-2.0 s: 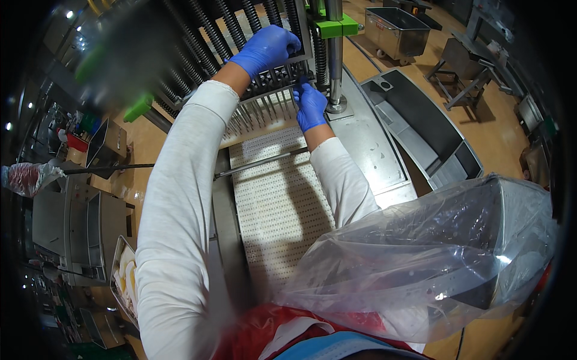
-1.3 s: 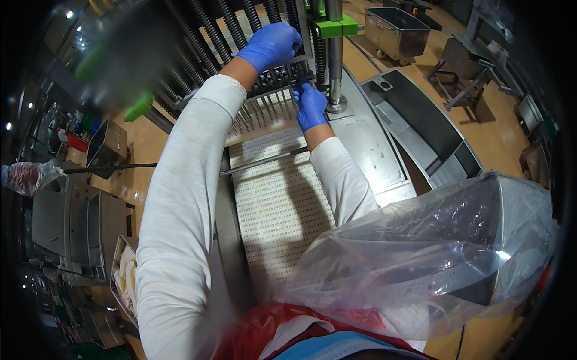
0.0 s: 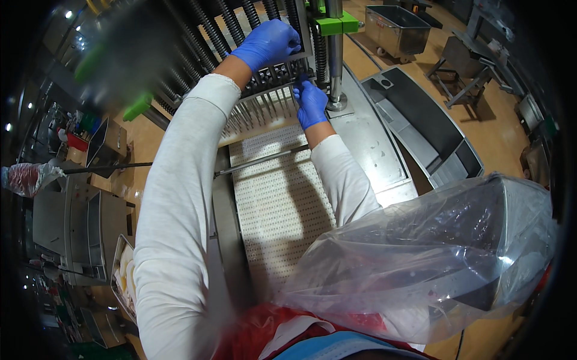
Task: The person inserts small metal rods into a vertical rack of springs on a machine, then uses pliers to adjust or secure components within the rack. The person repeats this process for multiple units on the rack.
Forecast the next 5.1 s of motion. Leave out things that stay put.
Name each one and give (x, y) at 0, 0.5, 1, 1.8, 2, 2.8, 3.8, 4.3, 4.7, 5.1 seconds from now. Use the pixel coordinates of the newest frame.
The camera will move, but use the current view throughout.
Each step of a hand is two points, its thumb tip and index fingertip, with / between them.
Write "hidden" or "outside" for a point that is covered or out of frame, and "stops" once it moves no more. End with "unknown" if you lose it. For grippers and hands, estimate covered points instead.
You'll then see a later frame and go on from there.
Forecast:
left hand: (291, 46)/(295, 42) (290, 45)/(294, 44) (290, 46)/(296, 42) (294, 46)/(297, 38) (289, 45)/(297, 41) (292, 47)/(293, 33) (298, 46)/(288, 45) (288, 52)/(295, 46) (294, 51)/(295, 45) (308, 51)/(307, 52)
right hand: (301, 79)/(300, 85) (300, 79)/(299, 85) (300, 81)/(299, 84) (301, 79)/(300, 84) (300, 80)/(300, 84) (301, 78)/(300, 84) (301, 80)/(300, 84) (302, 78)/(299, 82) (306, 79)/(302, 80) (318, 80)/(310, 77)

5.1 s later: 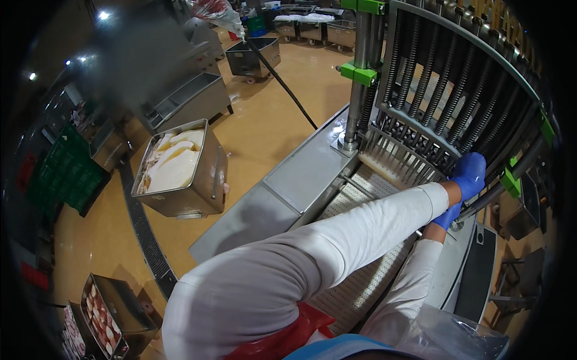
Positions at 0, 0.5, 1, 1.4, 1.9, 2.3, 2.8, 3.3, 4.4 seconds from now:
left hand: (477, 173)/(476, 171) (479, 170)/(478, 165) (477, 175)/(477, 170) (467, 177)/(473, 174) (475, 164)/(474, 160) (478, 171)/(474, 162) (472, 161)/(477, 159) stops
right hand: (457, 192)/(454, 184) (460, 187)/(457, 182) (460, 186)/(456, 179) (454, 189)/(451, 182) (459, 183)/(455, 184) stops

